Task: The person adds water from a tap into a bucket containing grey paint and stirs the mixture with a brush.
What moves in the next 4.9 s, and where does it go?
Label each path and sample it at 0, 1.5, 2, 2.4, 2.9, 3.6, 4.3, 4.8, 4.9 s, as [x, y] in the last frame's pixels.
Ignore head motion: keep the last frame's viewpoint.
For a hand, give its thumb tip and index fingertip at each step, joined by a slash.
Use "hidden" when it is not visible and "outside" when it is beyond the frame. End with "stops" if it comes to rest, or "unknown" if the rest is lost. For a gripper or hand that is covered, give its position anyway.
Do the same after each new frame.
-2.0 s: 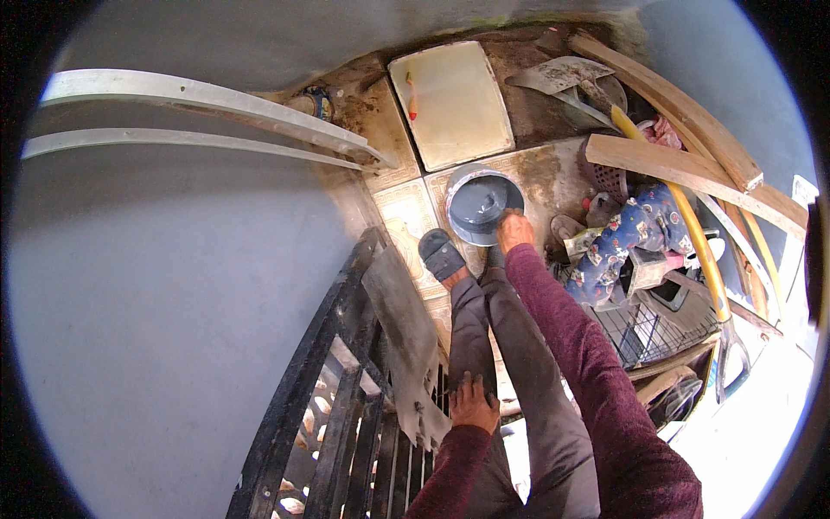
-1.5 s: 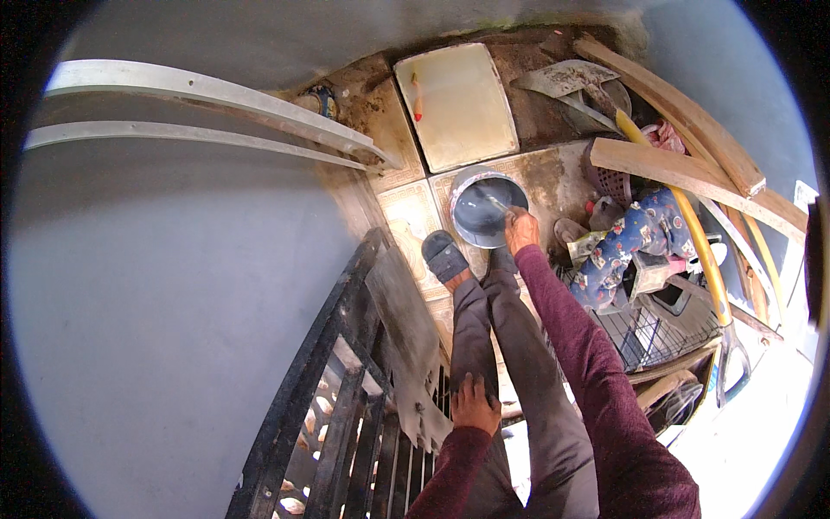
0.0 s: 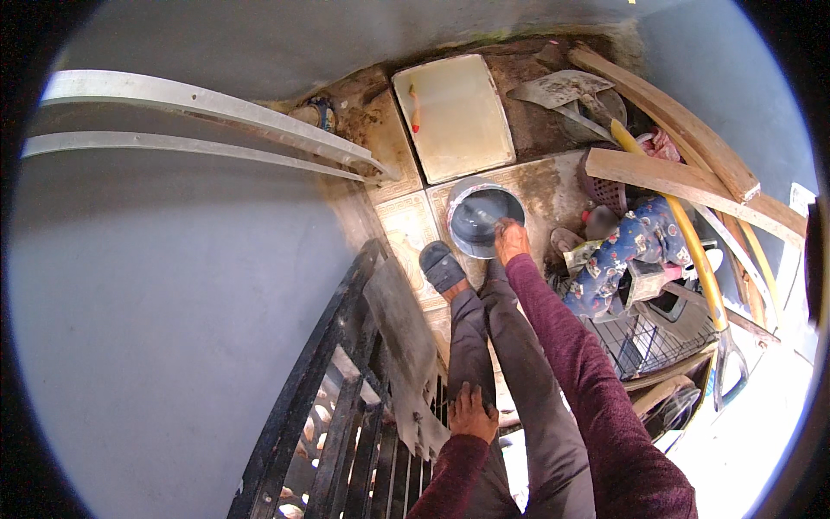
paint-stained stirring brush: [495, 226] [486, 232] [497, 229] [501, 214] [490, 207] [499, 232] [485, 218] [497, 218] [489, 206]
right hand: [495, 232]/[499, 228] [499, 235]/[501, 233] [498, 231]/[500, 231] [504, 237]/[502, 232] [496, 225]/[495, 219] [500, 252]/[501, 244] [494, 244]/[491, 233] [500, 229]/[500, 227] [498, 222]/[496, 216]

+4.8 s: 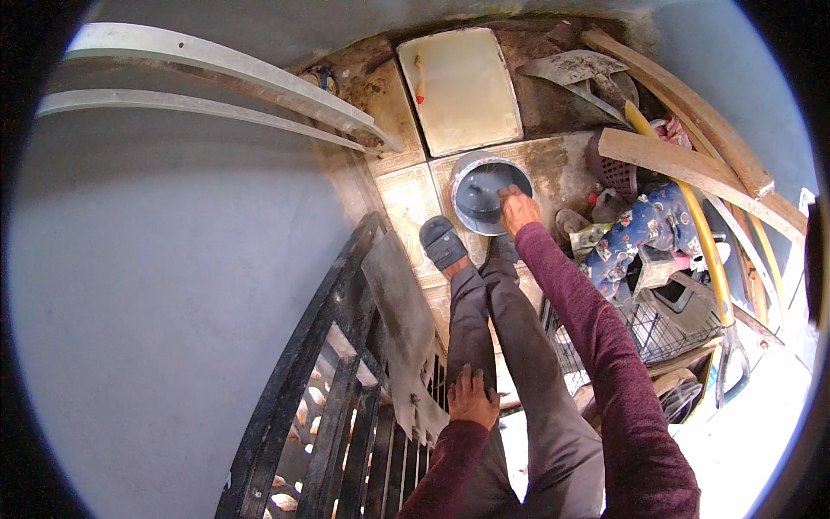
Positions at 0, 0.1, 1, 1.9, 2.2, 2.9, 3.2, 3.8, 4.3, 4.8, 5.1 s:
paint-stained stirring brush: [502, 195] [494, 181] [492, 186] [485, 216] [499, 176] [498, 178] [497, 209] [511, 186] [489, 189] [498, 195] [499, 204]
right hand: [505, 205]/[505, 204] [503, 199]/[501, 192] [500, 208]/[497, 200] [496, 226]/[492, 219] [506, 197]/[503, 186] [509, 196]/[506, 186] [507, 227]/[505, 218] [519, 209]/[518, 201] [495, 203]/[497, 200] [501, 212]/[501, 206] [506, 218]/[505, 212]

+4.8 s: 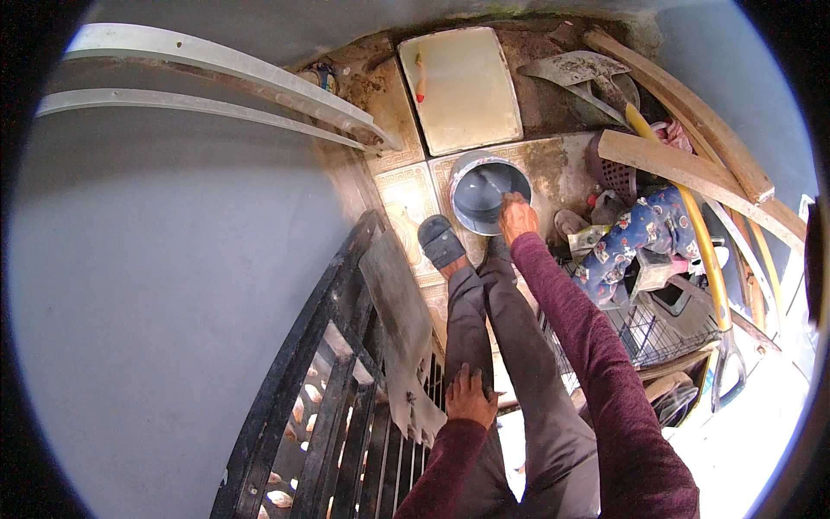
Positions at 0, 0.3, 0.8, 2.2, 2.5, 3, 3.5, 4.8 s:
paint-stained stirring brush: [499, 195] [501, 204] [498, 212] [504, 199] [503, 207] [499, 185] [509, 192] [501, 211]

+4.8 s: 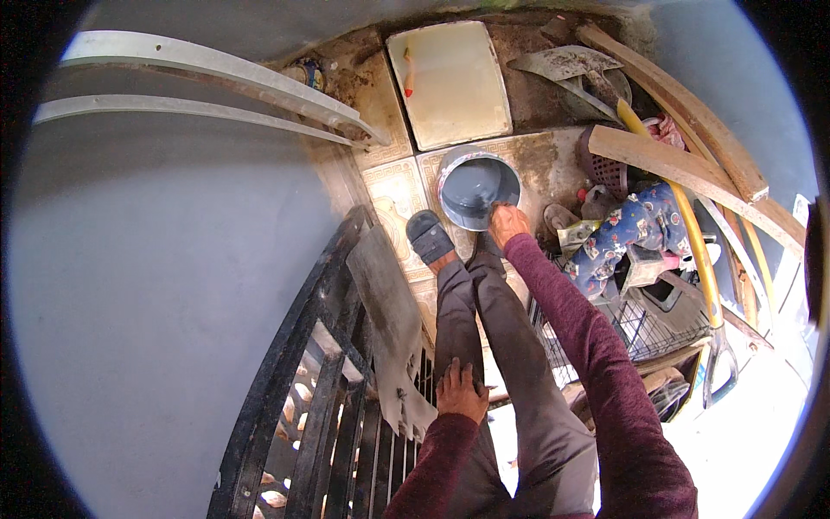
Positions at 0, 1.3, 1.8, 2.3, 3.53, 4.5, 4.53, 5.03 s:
paint-stained stirring brush: [490, 205] [491, 193] [494, 192] [491, 203] [483, 196] [654, 15] stops
left hand: [481, 386]/[466, 363] [482, 384]/[467, 364] [483, 385]/[466, 364] [483, 385]/[467, 364] [483, 385]/[467, 363] [442, 229]/[427, 219] [446, 226]/[434, 216] [456, 217]/[447, 214]
right hand: [494, 216]/[497, 214] [492, 205]/[495, 201] [496, 206]/[498, 202] [494, 213]/[493, 209] [493, 207]/[495, 205] [507, 245]/[499, 259] [511, 251]/[502, 264] [503, 298]/[495, 295]

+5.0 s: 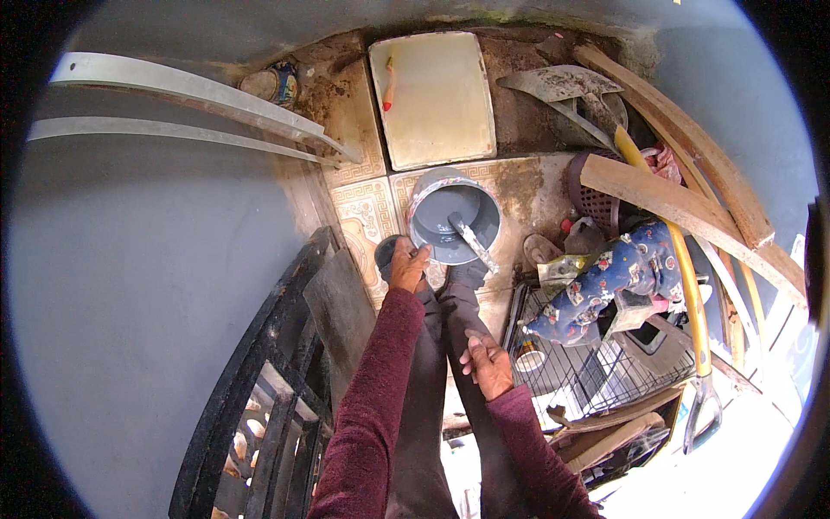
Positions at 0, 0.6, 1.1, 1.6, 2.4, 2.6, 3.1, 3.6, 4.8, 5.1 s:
grey paint bucket: [454, 217] [486, 199] [581, 18] [604, 7] [574, 4] [570, 4] [564, 9] [563, 6] [474, 225] [451, 233]
left hand: [429, 246]/[420, 241] [433, 237]/[425, 225] [513, 51]/[496, 46] [539, 27]/[520, 34] [518, 40]/[503, 37] [519, 45]/[500, 41] [511, 53]/[492, 43] [516, 52]/[497, 39] [438, 261]/[430, 247] [426, 268]/[420, 255]
right hand: [474, 340]/[466, 334] [654, 267]/[620, 262] outside outside outside outside/[656, 2] outside/[651, 1] outside [495, 244]/[493, 234] [485, 260]/[480, 247]

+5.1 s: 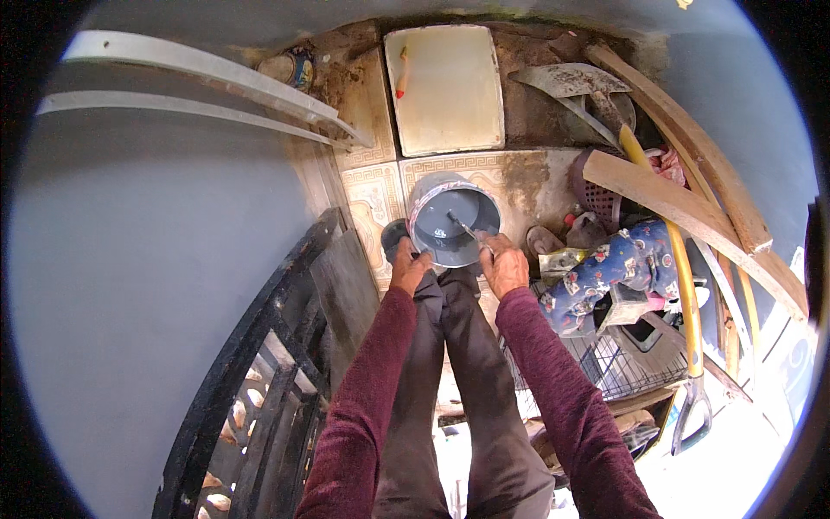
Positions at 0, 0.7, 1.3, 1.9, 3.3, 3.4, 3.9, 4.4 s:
paint-stained stirring brush: [469, 231] [455, 216] [435, 246] [454, 214] [466, 229] [449, 242] [444, 238] [463, 220]
left hand: [428, 253]/[422, 240] [418, 352]/[400, 337] [438, 422]/[415, 396] [437, 411]/[420, 384] stops
right hand: [485, 247]/[480, 235] [474, 245]/[461, 223] [457, 250]/[453, 241] [462, 237]/[459, 220] [468, 240]/[467, 234] [458, 246]/[457, 239] [464, 243]/[464, 236] [468, 240]/[468, 231]

